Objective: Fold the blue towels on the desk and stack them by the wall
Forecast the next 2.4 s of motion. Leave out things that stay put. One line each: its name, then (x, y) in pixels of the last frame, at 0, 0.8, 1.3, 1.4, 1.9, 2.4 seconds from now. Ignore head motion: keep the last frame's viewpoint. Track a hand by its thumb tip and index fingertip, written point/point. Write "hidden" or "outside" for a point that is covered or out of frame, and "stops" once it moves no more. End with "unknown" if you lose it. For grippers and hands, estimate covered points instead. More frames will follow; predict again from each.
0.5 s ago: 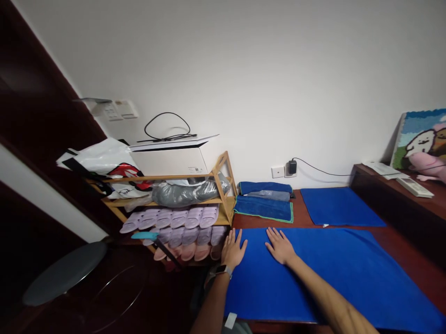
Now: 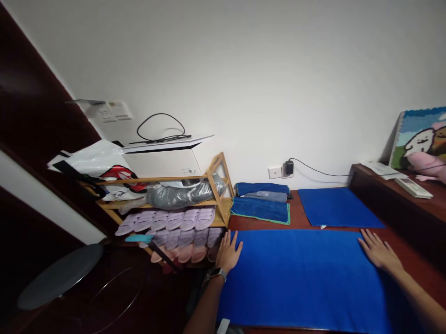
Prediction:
right hand: (357, 242)/(359, 227) (261, 246)/(262, 234) (358, 243)/(360, 232) (364, 244)/(365, 232) (359, 240)/(361, 232) (262, 246)/(263, 234)

